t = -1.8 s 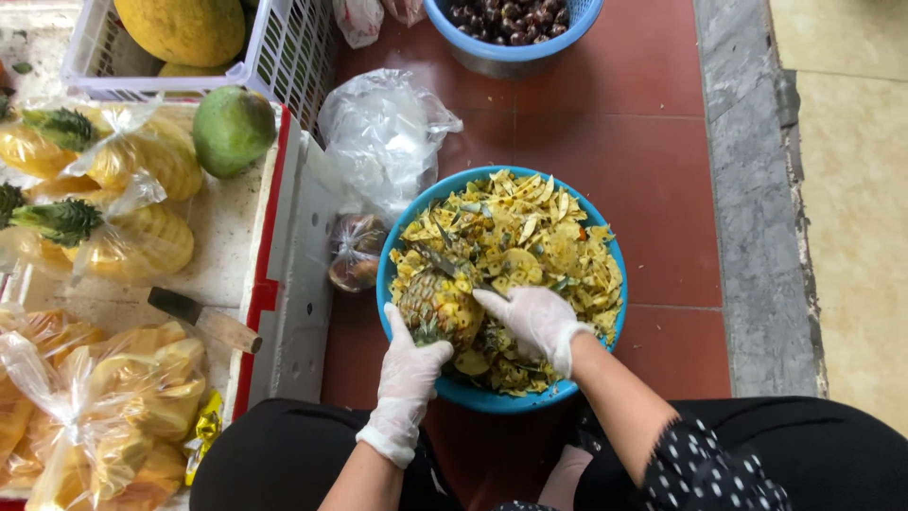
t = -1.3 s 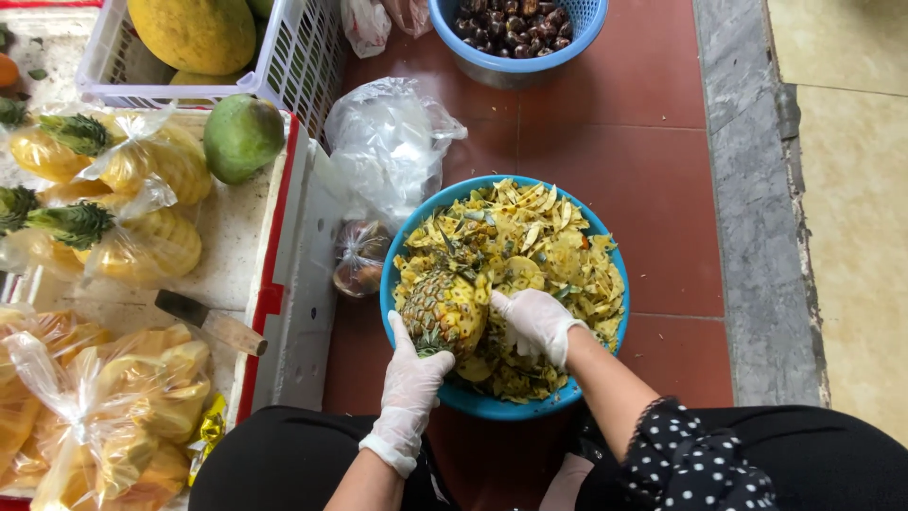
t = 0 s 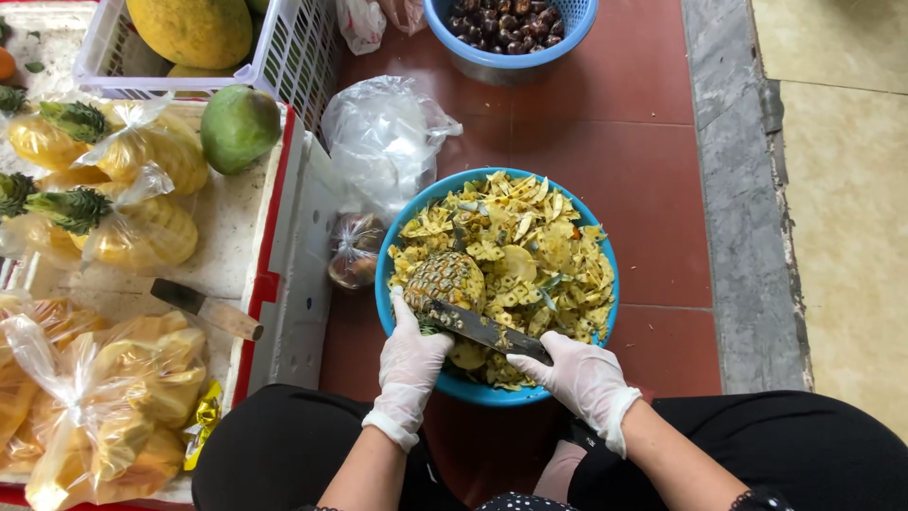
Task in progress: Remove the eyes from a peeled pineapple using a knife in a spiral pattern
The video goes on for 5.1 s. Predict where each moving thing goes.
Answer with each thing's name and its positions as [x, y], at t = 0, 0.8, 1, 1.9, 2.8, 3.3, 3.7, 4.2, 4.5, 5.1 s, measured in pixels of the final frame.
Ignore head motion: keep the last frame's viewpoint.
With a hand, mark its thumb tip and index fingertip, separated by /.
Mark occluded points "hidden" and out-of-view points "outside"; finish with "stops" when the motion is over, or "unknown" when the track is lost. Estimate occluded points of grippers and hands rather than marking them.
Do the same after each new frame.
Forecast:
long dark-bladed knife: [508, 339] [502, 309] [475, 276] [539, 322] [492, 308] [509, 299] [504, 295] [531, 290] [503, 305] [510, 335]
left hand: [450, 340]/[398, 290] [445, 343]/[394, 294] [443, 347]/[391, 295] [446, 342]/[413, 317] [452, 340]/[397, 303] [446, 344]/[399, 308] [449, 350]/[391, 305] [453, 350]/[397, 311] [447, 349]/[413, 303] [446, 340]/[397, 286]
right hand: [514, 358]/[547, 358] [496, 318]/[531, 335] [512, 307]/[493, 286] [539, 295]/[527, 375] [485, 324]/[523, 330] [491, 301]/[525, 323] [499, 296]/[533, 340] [516, 268]/[516, 344] [507, 316]/[536, 333] [509, 355]/[544, 356]

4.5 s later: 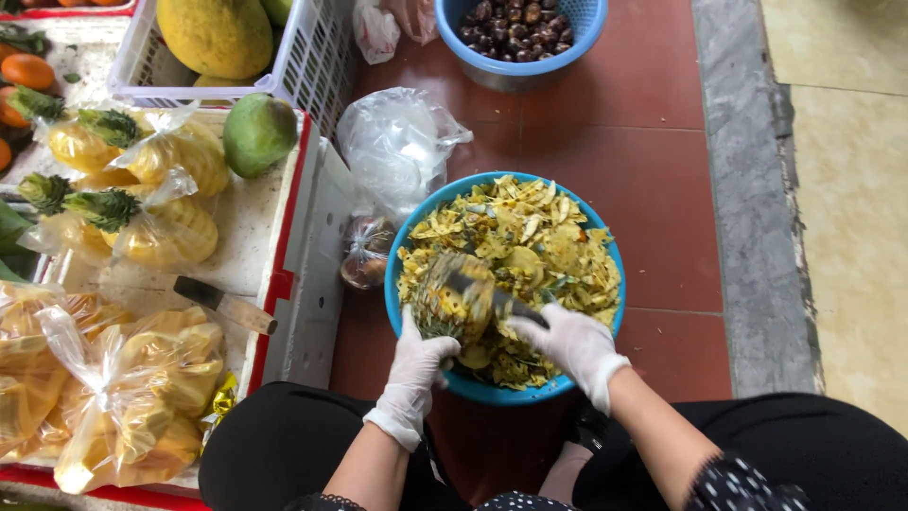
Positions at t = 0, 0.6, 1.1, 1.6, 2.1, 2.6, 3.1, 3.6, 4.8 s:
long dark-bladed knife: [511, 305] [517, 335] [515, 308] [503, 315] [507, 329] [513, 301] [525, 297] [517, 346] [511, 320]
left hand: [454, 346]/[422, 303] [453, 337]/[407, 285] [454, 348]/[407, 288] [455, 350]/[409, 288] [445, 353]/[400, 288] [448, 356]/[399, 291] [451, 354]/[404, 307] [471, 336]/[406, 302] [457, 345]/[404, 306]
right hand: [514, 316]/[543, 333] [515, 353]/[550, 356] [509, 307]/[521, 360] [495, 323]/[530, 344] [508, 341]/[539, 358] [502, 303]/[532, 342] [520, 273]/[513, 347] [527, 369]/[558, 366] [512, 334]/[546, 344]

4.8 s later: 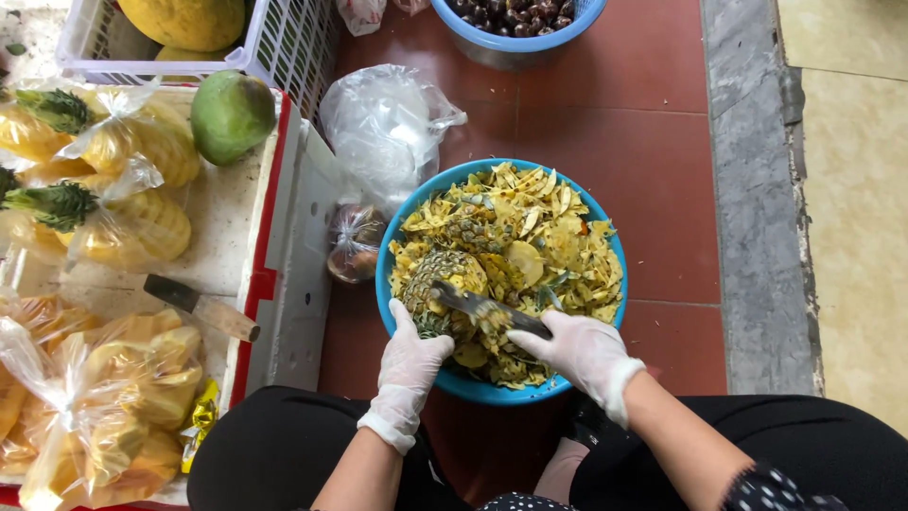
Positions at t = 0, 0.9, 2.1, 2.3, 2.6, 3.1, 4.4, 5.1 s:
pineapple with trimmed green crown: [444, 288] [443, 303] [411, 300] [429, 303] [441, 294] [449, 277] stops
long dark-bladed knife: [508, 317] [493, 285] [514, 321] [511, 316] [532, 315] [507, 335] [509, 286] [486, 298]
left hand: [451, 343]/[394, 301] [443, 358]/[385, 306] [406, 363]/[386, 308] [424, 360]/[403, 309] [436, 357]/[406, 294] [444, 337]/[394, 270] stops
right hand: [509, 332]/[544, 340] [489, 286]/[525, 342] [517, 296]/[505, 368] [508, 284]/[506, 341] [528, 302]/[514, 369] [517, 361]/[555, 360] [507, 295]/[524, 339] [482, 318]/[517, 329]

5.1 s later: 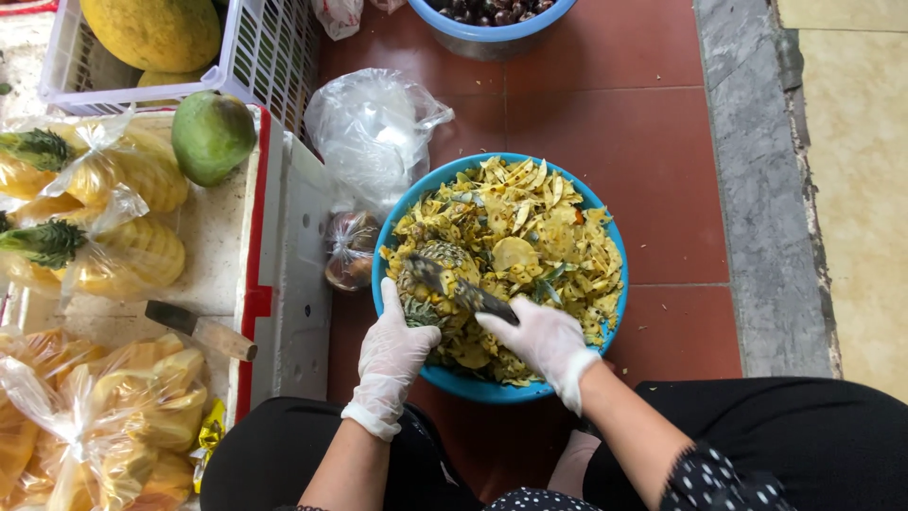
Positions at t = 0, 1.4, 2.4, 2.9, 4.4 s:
long dark-bladed knife: [482, 301] [483, 289] [503, 337] [497, 318] [503, 298]
left hand: [439, 338]/[390, 280] [426, 355]/[383, 294] [436, 344]/[389, 278] stops
right hand: [479, 321]/[517, 329] [481, 297]/[506, 350] [505, 363]/[547, 355] [506, 332]/[532, 363] [497, 302]/[524, 332]

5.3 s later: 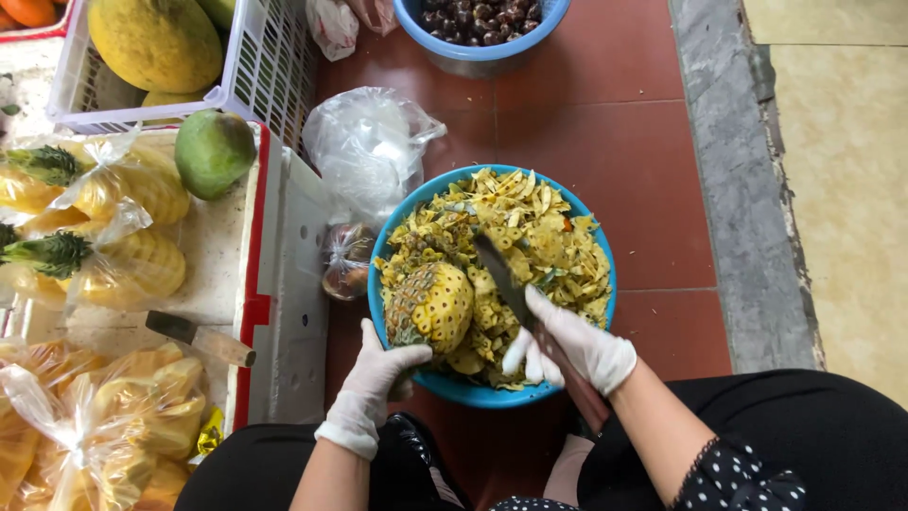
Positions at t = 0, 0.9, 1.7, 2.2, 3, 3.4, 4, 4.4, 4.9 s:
long dark-bladed knife: [529, 315] [473, 293] [462, 301] [473, 289] [523, 310] [498, 335] [472, 302] [490, 315] [487, 305]
left hand: [427, 352]/[374, 321] [439, 346]/[389, 299] [433, 348]/[388, 300] [429, 355]/[385, 304] [428, 345]/[408, 331] [434, 352]/[390, 303] [445, 351]/[395, 306] [444, 360]/[389, 310] [441, 369]/[382, 315]
right hand: [524, 289]/[507, 369] [473, 312]/[510, 338] [468, 306]/[500, 340] [476, 296]/[508, 344] [514, 281]/[503, 356] [500, 350]/[528, 379] [492, 355]/[507, 352] [488, 331]/[523, 348] [491, 320]/[523, 353]

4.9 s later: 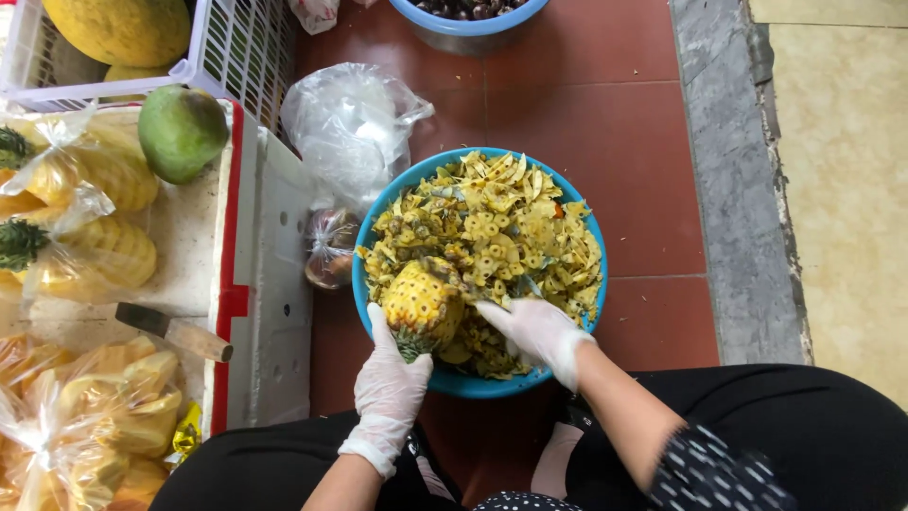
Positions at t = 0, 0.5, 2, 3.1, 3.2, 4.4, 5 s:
long dark-bladed knife: [475, 295] [473, 294] [479, 318] [471, 294] [472, 294] [469, 292] [487, 343]
left hand: [428, 360]/[367, 306] [415, 375]/[362, 315] [435, 339]/[388, 306] [408, 367]/[364, 315] [408, 359]/[365, 313] [427, 343]/[405, 315] [413, 327]/[401, 323]
right hand: [479, 310]/[513, 343] [473, 296]/[500, 361] [479, 332]/[513, 349] [471, 288]/[487, 357] [476, 287]/[483, 357] [475, 310]/[492, 323] [490, 363]/[525, 373]

